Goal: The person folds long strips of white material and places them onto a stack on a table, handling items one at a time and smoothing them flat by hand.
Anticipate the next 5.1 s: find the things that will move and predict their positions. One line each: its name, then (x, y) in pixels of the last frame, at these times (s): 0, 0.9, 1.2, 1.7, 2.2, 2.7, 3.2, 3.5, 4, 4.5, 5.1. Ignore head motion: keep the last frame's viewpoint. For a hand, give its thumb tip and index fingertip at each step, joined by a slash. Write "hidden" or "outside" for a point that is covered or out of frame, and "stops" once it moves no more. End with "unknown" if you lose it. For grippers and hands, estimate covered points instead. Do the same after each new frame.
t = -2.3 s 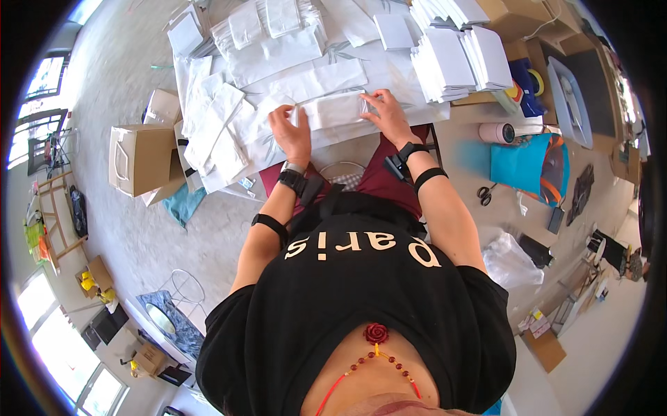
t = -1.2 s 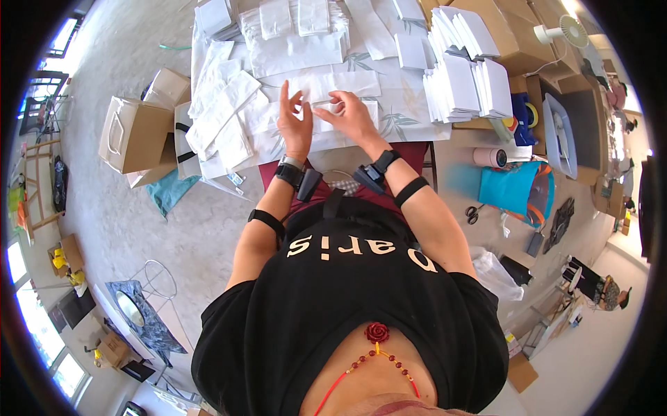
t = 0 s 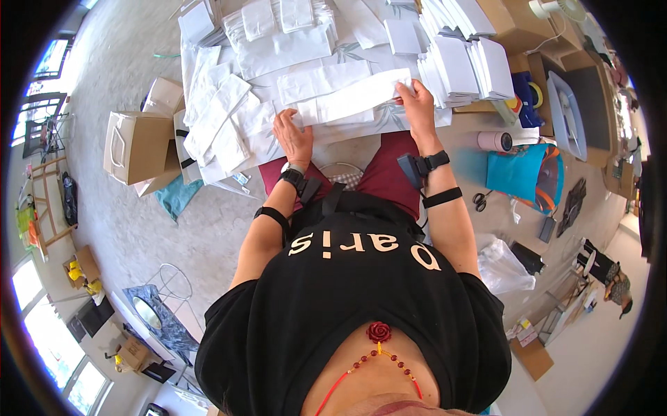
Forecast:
left hand: (307, 126)/(294, 111) (308, 128)/(306, 113) (309, 126)/(307, 113) (309, 126)/(307, 111) (308, 126)/(307, 111) (303, 118)/(297, 112) (315, 109)/(311, 107) (321, 107)/(317, 102) (349, 105)/(333, 97) (323, 104)/(314, 89) (349, 128)/(340, 98)
right hand: (398, 85)/(396, 82) (405, 103)/(408, 101) (406, 103)/(410, 103) (408, 106)/(413, 107) (355, 110)/(354, 101) (331, 116)/(328, 105) (328, 120)/(325, 103) (330, 119)/(326, 100) (366, 102)/(369, 95) (366, 107)/(371, 96) (360, 108)/(358, 101)

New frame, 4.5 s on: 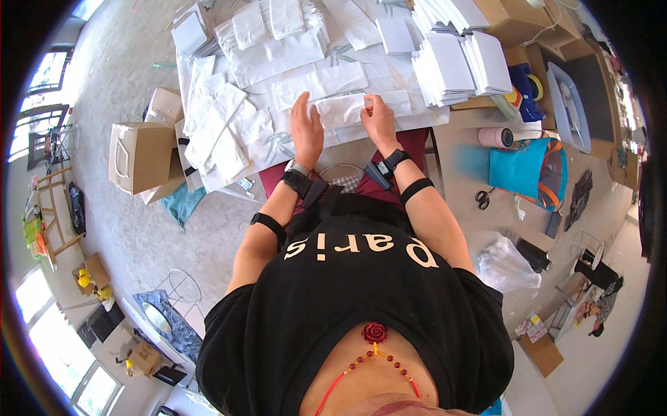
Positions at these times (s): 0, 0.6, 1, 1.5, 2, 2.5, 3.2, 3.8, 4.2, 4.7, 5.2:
long white strip: (352, 109) (349, 109) (375, 107) stops
long white strip: (320, 83) (320, 83) (320, 83) (319, 84) (320, 83) (319, 83) (300, 80) (294, 92) (294, 98) stops
left hand: (318, 109)/(308, 94) (346, 131)/(335, 101) (338, 91)/(339, 84) (342, 79)/(337, 78) (347, 81)/(342, 79) (339, 76)/(336, 74) (295, 84)/(297, 81) (291, 98)/(289, 93) (279, 99)/(281, 96) (288, 99)/(294, 102) (271, 107)/(271, 110)
right hand: (362, 109)/(367, 97) (356, 111)/(353, 104) (348, 115)/(345, 112) (345, 116)/(344, 112) (346, 117)/(344, 112) (345, 117)/(344, 112) (310, 90)/(310, 82) (299, 95)/(301, 91) (309, 97)/(309, 95) (310, 95)/(310, 92) (332, 98)/(331, 94)

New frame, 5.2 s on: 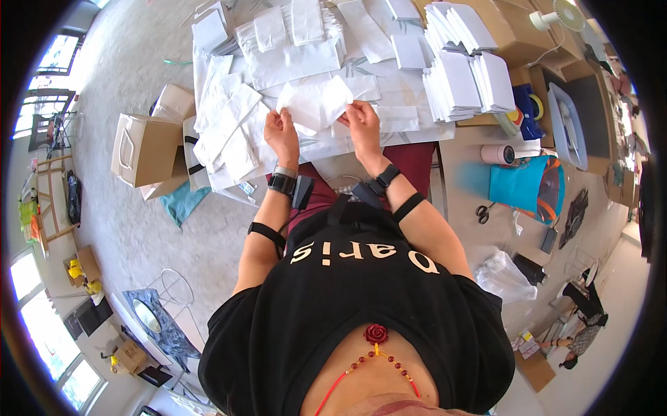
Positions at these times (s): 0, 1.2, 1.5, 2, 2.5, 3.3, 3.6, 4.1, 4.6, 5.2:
long white strip: (386, 120) (386, 120) (386, 120) (386, 120) (386, 120) (387, 118) (386, 119) (383, 116) (359, 117) (360, 119)
long white strip: (315, 105) (348, 121) (350, 120) (344, 117) (340, 116) (345, 115) stops
left hand: (287, 110)/(286, 114) (304, 133)/(298, 124) (299, 128)/(289, 122) (293, 124)/(282, 120) (293, 127)/(280, 123) (366, 124)/(369, 111) (374, 126)/(374, 110) (375, 129)/(375, 112) (360, 107)/(359, 112) (341, 114)/(339, 118)
right hand: (348, 107)/(346, 103) (374, 133)/(374, 132) (373, 130)/(373, 133) (374, 128)/(374, 132) (373, 128)/(376, 133) (411, 123)/(423, 121) (411, 121)/(418, 122) (399, 111)/(407, 104) (367, 119)/(369, 108) (379, 121)/(382, 114)

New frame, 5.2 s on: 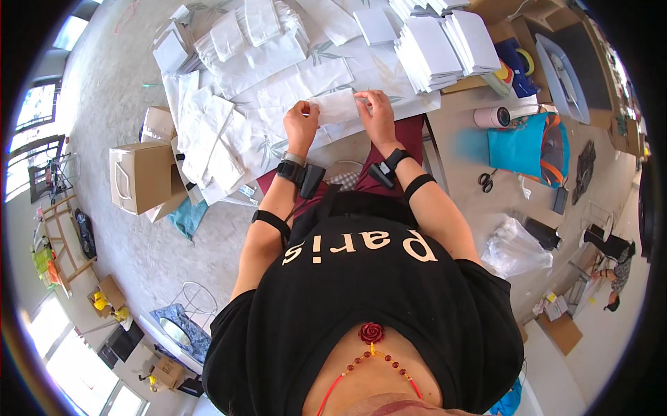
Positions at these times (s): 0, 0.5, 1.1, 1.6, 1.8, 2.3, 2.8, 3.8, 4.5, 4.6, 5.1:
long white strip: (279, 122) (279, 122) (279, 122) (267, 129) (262, 135) (214, 158) (243, 134) (318, 112) (321, 112) (313, 113) (315, 112)
left hand: (315, 105)/(314, 109) (314, 107)/(310, 111) (309, 113)/(300, 108) (257, 125)/(245, 127) (254, 124)/(246, 127) (306, 109)/(279, 95) (316, 122)/(272, 105) (297, 133)/(292, 122) stops
right hand: (356, 104)/(357, 97) (352, 102)/(349, 93) (354, 115)/(348, 95) (355, 114)/(348, 93) (352, 114)/(350, 85) (296, 97)/(304, 94) (308, 84)/(314, 80) (393, 85)/(394, 84) (397, 91)/(405, 85) (378, 91)/(384, 82) (317, 116)/(315, 108)

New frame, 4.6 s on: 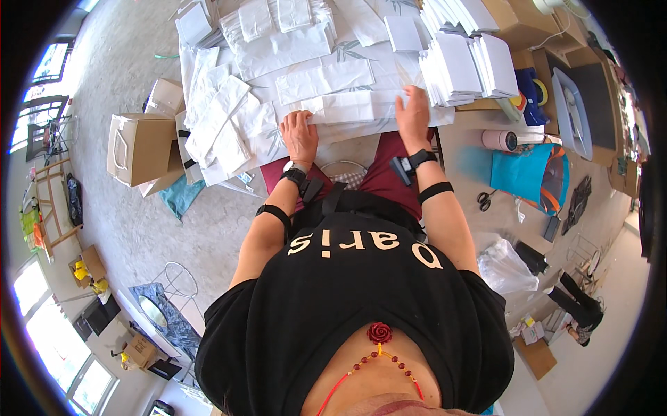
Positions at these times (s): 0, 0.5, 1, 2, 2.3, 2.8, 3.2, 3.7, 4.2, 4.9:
long white strip: (354, 107) (354, 106) (357, 107) (354, 108) (355, 105) (355, 106) (357, 106) (377, 105) (386, 104) (390, 102)
left hand: (309, 125)/(309, 114) (308, 124)/(307, 114) (302, 110)/(300, 111) (340, 104)/(333, 101) (330, 100)/(330, 96) (325, 112)/(319, 95) (345, 123)/(338, 96) (338, 102)/(338, 91) (350, 81)/(346, 79) (352, 76)/(347, 75)
right hand: (397, 98)/(404, 90) (333, 112)/(332, 103) (330, 118)/(326, 102) (357, 105)/(357, 92) (365, 101)/(370, 94) (367, 105)/(372, 93) (370, 106)/(375, 93) (351, 112)/(349, 107) stops

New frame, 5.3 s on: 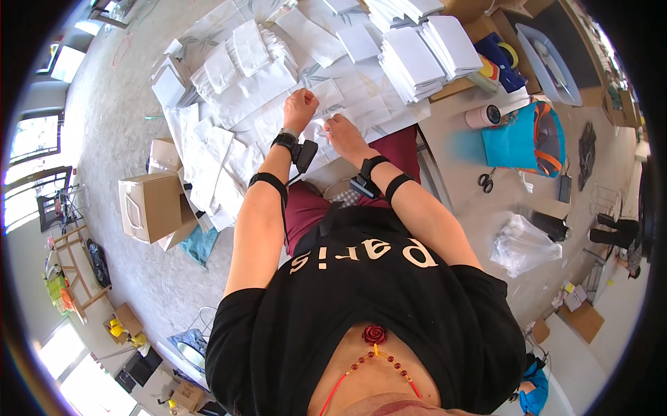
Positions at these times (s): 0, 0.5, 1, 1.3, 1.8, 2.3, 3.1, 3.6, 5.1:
long white strip: (295, 110) (297, 109) (296, 110) (296, 110) (293, 110) (304, 101) (260, 117) (241, 135) (275, 129)
left hand: (314, 99)/(312, 98) (323, 101)/(320, 100) (324, 103)/(320, 100) (322, 102)/(318, 101) (312, 100)/(309, 99) (309, 102)/(306, 100) (261, 126)/(259, 119) (248, 149)/(237, 144) (265, 136)/(261, 132)
right hand: (329, 135)/(327, 128) (331, 133)/(327, 128) (330, 133)/(327, 128) (330, 134)/(327, 129) (326, 131)/(326, 125) (329, 93)/(331, 95) (267, 117)/(266, 112) (249, 141)/(246, 134) (286, 124)/(281, 125)

